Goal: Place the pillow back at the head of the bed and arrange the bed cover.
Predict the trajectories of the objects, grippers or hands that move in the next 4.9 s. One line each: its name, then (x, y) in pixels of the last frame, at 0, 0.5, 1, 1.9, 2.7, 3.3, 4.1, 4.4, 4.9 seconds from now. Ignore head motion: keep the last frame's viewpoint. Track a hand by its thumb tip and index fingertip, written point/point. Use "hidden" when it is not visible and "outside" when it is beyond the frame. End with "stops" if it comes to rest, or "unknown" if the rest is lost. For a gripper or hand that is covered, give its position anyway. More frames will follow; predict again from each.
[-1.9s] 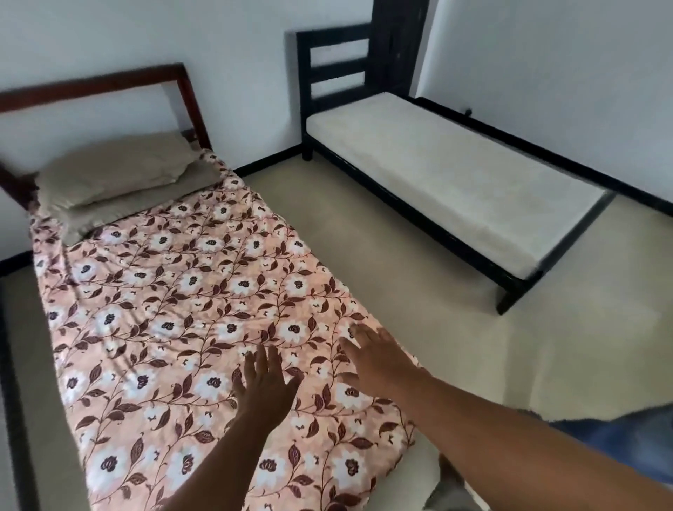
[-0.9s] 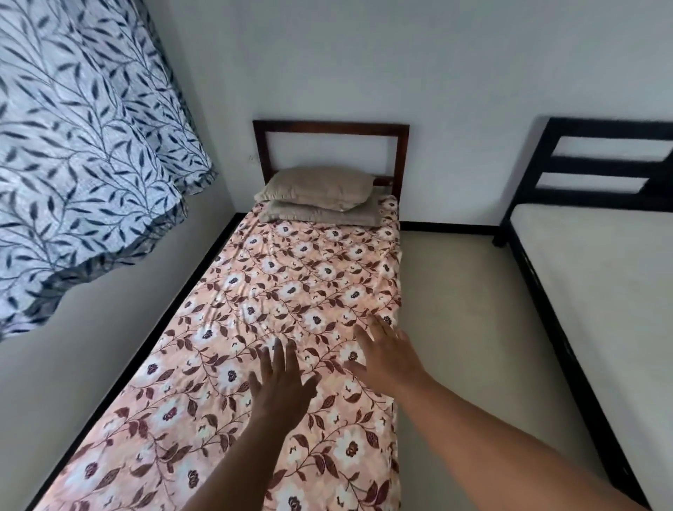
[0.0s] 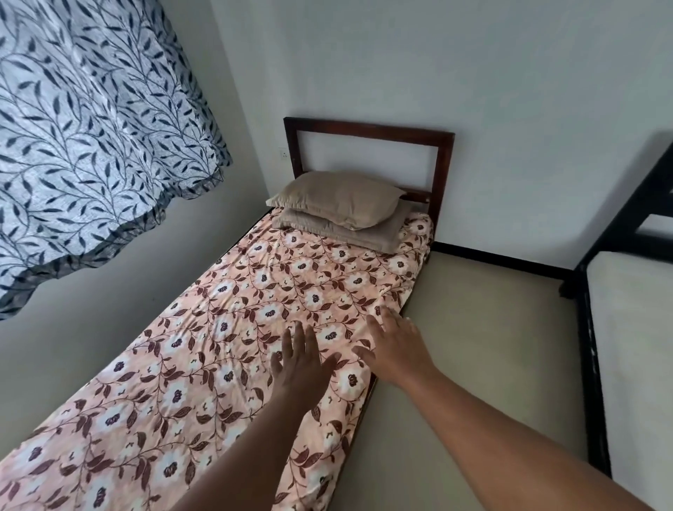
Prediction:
pink floral bed sheet: (242, 342) (242, 342) (242, 342) (313, 289) (318, 286) (318, 281) (337, 261) (344, 252) (345, 251)
tan pillow: (339, 197) (339, 197) (339, 197) (339, 197) (339, 197) (347, 201) (351, 208) (353, 208) (356, 199)
grey-brown pillow: (342, 230) (342, 230) (342, 230) (342, 230) (342, 230) (394, 236) (390, 234) (389, 235) (392, 224)
left hand: (336, 353)/(308, 325) (365, 287)/(343, 277) (380, 263)/(359, 259) (385, 301)/(387, 298) (403, 291)/(382, 277) (388, 229)/(390, 238) (385, 220)/(384, 227) (390, 224)/(391, 229) (393, 220)/(394, 222)
right hand: (355, 344)/(370, 311) (380, 274)/(389, 261) (397, 251)/(396, 242) (398, 270)/(396, 276) (403, 270)/(392, 256) (414, 230)/(423, 234) (421, 221)/(428, 227) (422, 224)/(426, 223) (433, 222)/(431, 222)

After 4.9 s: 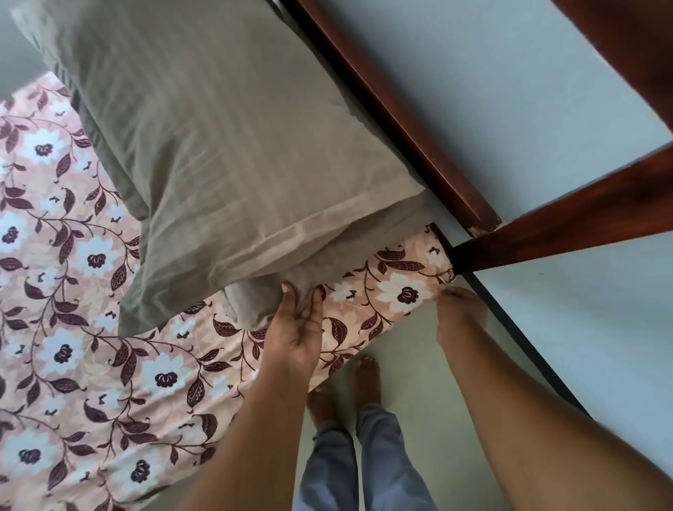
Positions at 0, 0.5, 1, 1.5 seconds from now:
pink floral bed sheet: (100, 321) (99, 321) (66, 323) (25, 353)
tan pillow: (231, 153) (244, 169) stops
grey-brown pillow: (305, 274) (305, 283) (296, 296) (296, 296)
left hand: (296, 283)/(301, 284) (296, 293)/(301, 291) (311, 345)/(288, 340) (253, 426)/(267, 416)
right hand: (440, 295)/(436, 291) (441, 277)/(456, 272) (436, 276)/(447, 277) (342, 412)/(327, 349)

